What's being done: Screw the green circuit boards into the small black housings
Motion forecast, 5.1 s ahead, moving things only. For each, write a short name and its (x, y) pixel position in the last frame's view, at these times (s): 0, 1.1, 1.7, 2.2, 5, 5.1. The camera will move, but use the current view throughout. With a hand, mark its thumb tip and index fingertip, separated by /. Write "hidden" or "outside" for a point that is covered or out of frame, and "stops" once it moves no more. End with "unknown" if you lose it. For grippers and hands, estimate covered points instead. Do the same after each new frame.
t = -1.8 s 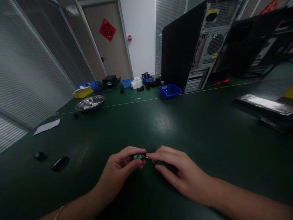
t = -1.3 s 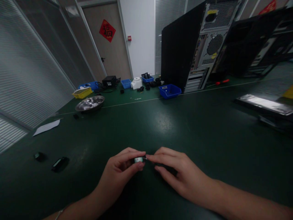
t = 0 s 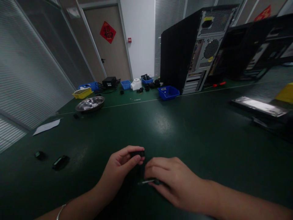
green-handled screwdriver: (157, 182) (165, 159) (165, 163) (164, 173) (168, 167) (167, 165)
small black housing: (138, 154) (142, 161) (146, 165) (149, 176) hidden (39, 153)
small green circuit board: (140, 183) (151, 163) hidden hidden hidden hidden
left hand: (142, 156)/(144, 149) (146, 165)/(147, 152) (147, 168)/(145, 156) (153, 170)/(152, 165) unknown
right hand: (154, 184)/(145, 183) (154, 162)/(152, 165) (153, 167)/(148, 164) (156, 174)/(146, 174) (158, 169)/(149, 169) (157, 168)/(149, 167)

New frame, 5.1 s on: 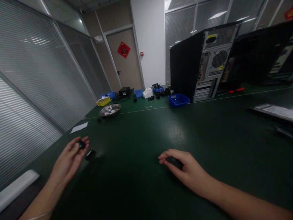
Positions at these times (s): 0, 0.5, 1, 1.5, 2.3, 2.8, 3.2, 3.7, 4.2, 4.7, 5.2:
green-handled screwdriver: (174, 161) (172, 158) (164, 167) (96, 194) (109, 165) (112, 162) (116, 158) (116, 158) (116, 157) (117, 157) (115, 159)
small black housing: (81, 144) (96, 146) (100, 148) (101, 151) (106, 157) (105, 154) (106, 154) (106, 156) (106, 155) (107, 154) (107, 157)
small green circuit board: hidden (98, 180) (98, 180) hidden hidden (99, 153) (102, 153) (102, 157) (103, 156) (103, 156) hidden
left hand: (80, 146)/(81, 139) (95, 147)/(97, 139) (100, 147)/(102, 140) (102, 150)/(105, 143) (107, 154)/(111, 148) (105, 157)/(106, 143) (108, 160)/(109, 147) (109, 162)/(109, 149) (109, 161)/(109, 148) (110, 161)/(109, 148) (107, 157)/(109, 149)
right hand: (165, 163)/(158, 162) (164, 160)/(158, 159) (155, 171)/(149, 170) (97, 194)/(98, 191) (109, 162)/(105, 160) (113, 162)/(102, 153) (110, 160)/(105, 156) (110, 162)/(104, 154) (110, 160)/(104, 154) (109, 160)/(104, 156) (109, 161)/(103, 154)

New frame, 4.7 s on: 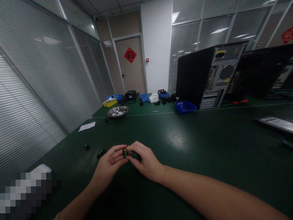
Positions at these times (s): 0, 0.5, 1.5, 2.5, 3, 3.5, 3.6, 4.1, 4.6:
green-handled screwdriver: (136, 156) (133, 158) (197, 174) (194, 161) (194, 156) (198, 160) (197, 157) (203, 165) (199, 158)
small black housing: (125, 153) (125, 155) (136, 148) (171, 159) (170, 158) (170, 159) (171, 159) stops
small green circuit board: (126, 153) hidden hidden (170, 159) (169, 157) (169, 159) (170, 159) (171, 160) (171, 161)
left hand: (129, 159)/(127, 147) (126, 155)/(126, 148) (133, 145)/(134, 139) (173, 164)/(174, 159) (173, 162)/(174, 157) (173, 163)/(174, 157) (173, 163)/(175, 158) (174, 165)/(175, 159) (174, 166)/(176, 160)
right hand: (129, 158)/(124, 154) (128, 159)/(122, 152) (188, 174)/(180, 169) unknown

